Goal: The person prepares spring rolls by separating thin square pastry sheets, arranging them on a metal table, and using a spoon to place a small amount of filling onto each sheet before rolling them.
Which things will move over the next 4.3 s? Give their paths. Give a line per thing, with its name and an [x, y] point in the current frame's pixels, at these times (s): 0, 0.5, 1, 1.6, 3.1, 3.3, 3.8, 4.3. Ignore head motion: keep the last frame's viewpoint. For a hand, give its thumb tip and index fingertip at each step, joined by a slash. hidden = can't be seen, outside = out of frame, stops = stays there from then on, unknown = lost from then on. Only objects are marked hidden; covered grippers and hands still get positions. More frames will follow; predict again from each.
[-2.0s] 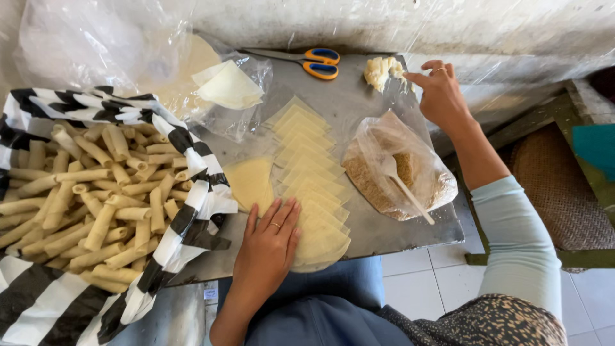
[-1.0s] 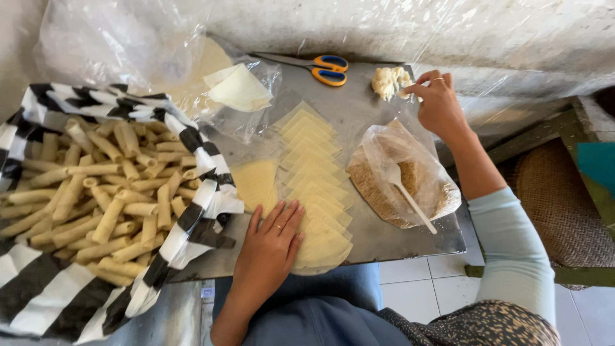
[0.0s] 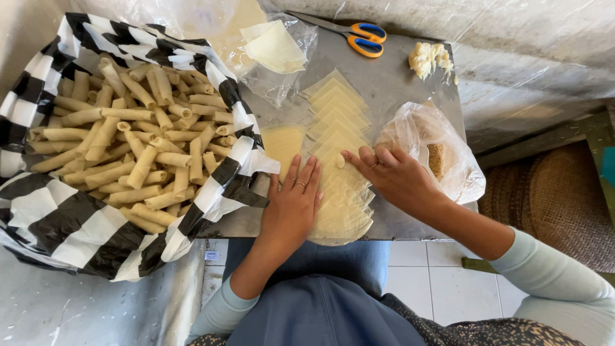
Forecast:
left hand: [321, 194]/[317, 164] [321, 193]/[317, 163] [325, 182]/[319, 154] [327, 152]/[320, 135] [328, 126]/[318, 98] [329, 126]/[318, 98] [330, 127]/[319, 99] [323, 126]/[317, 98]
right hand: [378, 171]/[346, 150] [381, 161]/[335, 162] [377, 138]/[329, 135] [378, 115]/[330, 109] [435, 66]/[402, 42] [459, 78]/[433, 57] [453, 83]/[428, 63] [393, 98]/[359, 90]

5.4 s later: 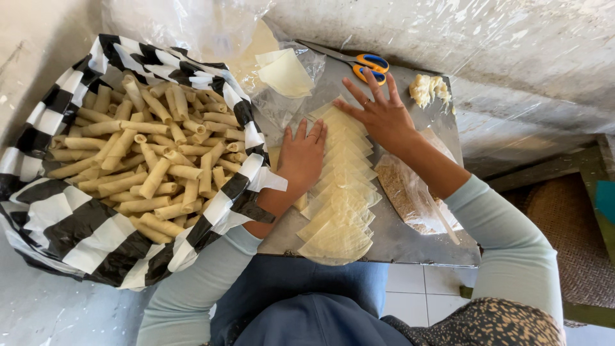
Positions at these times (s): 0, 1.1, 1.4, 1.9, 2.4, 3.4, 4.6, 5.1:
left hand: [315, 154]/[322, 124] [319, 154]/[324, 124] [318, 153]/[324, 125] [319, 154]/[323, 126] [318, 156]/[323, 128] [327, 158]/[323, 128] [323, 215]/[324, 186] [324, 216]/[321, 186]
right hand: [372, 113]/[336, 100] [358, 123]/[336, 102] [372, 120]/[357, 102] [375, 142]/[349, 120] [372, 149]/[350, 126] [386, 180]/[354, 154] [389, 192]/[365, 169] [362, 190]/[331, 174]

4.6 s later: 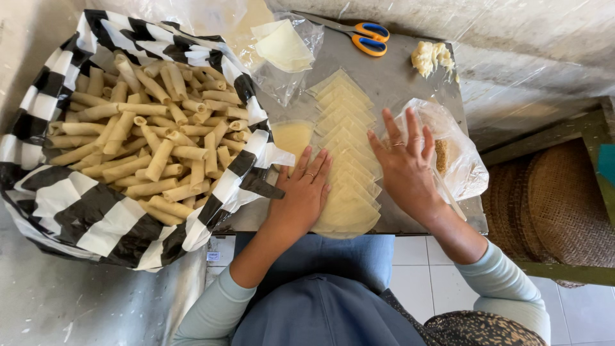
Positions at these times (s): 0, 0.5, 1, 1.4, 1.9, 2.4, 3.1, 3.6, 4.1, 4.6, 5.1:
left hand: [328, 186]/[328, 156] [328, 188]/[325, 157] [328, 186]/[325, 155] [333, 189]/[327, 152] [336, 198]/[330, 163] [334, 196]/[331, 163] [337, 200]/[331, 163] [337, 201]/[332, 163] [338, 197]/[331, 160] [337, 201]/[331, 164] [336, 203]/[330, 167]
right hand: [394, 160]/[369, 137] [366, 159]/[334, 144] [389, 149]/[342, 132] [347, 231]/[344, 186] [351, 214]/[357, 172] [360, 248]/[351, 200] [351, 272]/[353, 217] [425, 250]/[375, 212] [395, 234]/[364, 212] [381, 257]/[377, 217] [402, 237]/[376, 211]

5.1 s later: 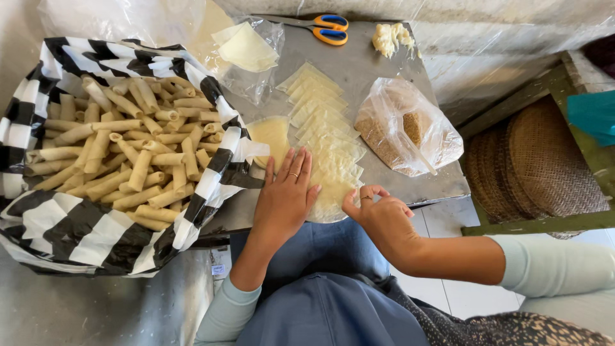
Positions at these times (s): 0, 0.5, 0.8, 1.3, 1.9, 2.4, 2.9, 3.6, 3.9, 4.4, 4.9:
right hand: [388, 209]/[358, 189] [374, 229]/[353, 203] [386, 203]/[357, 194] [367, 225]/[357, 194] [379, 237]/[365, 200] [370, 213]/[368, 189] [376, 232]/[370, 201] [379, 224]/[379, 193] [362, 229]/[369, 184] [366, 236]/[363, 194] [347, 244]/[359, 193]

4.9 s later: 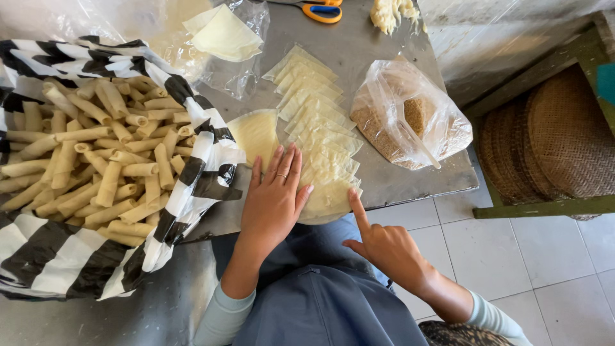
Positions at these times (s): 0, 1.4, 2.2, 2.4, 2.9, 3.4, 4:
white plastic spoon: [416, 140] [416, 140] [416, 140] [416, 140] [416, 140] [414, 131] [431, 132]
left hand: [309, 187]/[296, 151] [307, 189]/[297, 153] [410, 110]/[412, 97] [381, 98]/[389, 93] [362, 109]/[387, 78] [303, 192]/[292, 184] [298, 208]/[276, 201]
right hand: [342, 247]/[356, 194] [421, 171]/[436, 157] [428, 96]/[427, 95] [430, 96]/[418, 86] [448, 111]/[440, 91] [418, 147]/[425, 129] [451, 141]/[444, 140]

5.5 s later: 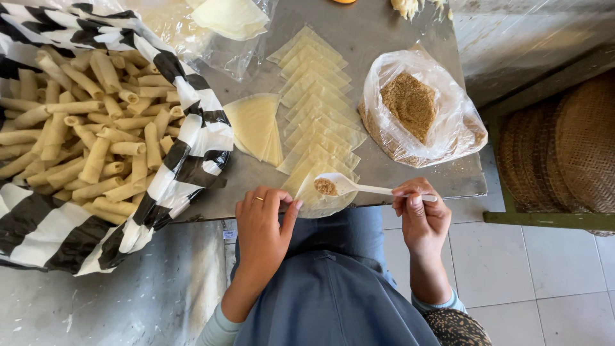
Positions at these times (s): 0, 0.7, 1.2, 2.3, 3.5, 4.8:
white plastic spoon: [373, 189] [366, 203] [416, 164] [444, 130] stops
left hand: [300, 201]/[288, 203] [299, 202]/[289, 192] [306, 211]/[295, 193] [311, 223]/[311, 197] [310, 216]/[311, 208] [317, 199]/[310, 195]
right hand: [415, 196]/[400, 193] [400, 214]/[390, 210] [478, 192]/[455, 192] [366, 197]/[377, 190] [334, 213]/[345, 191] [333, 200]/[337, 191]

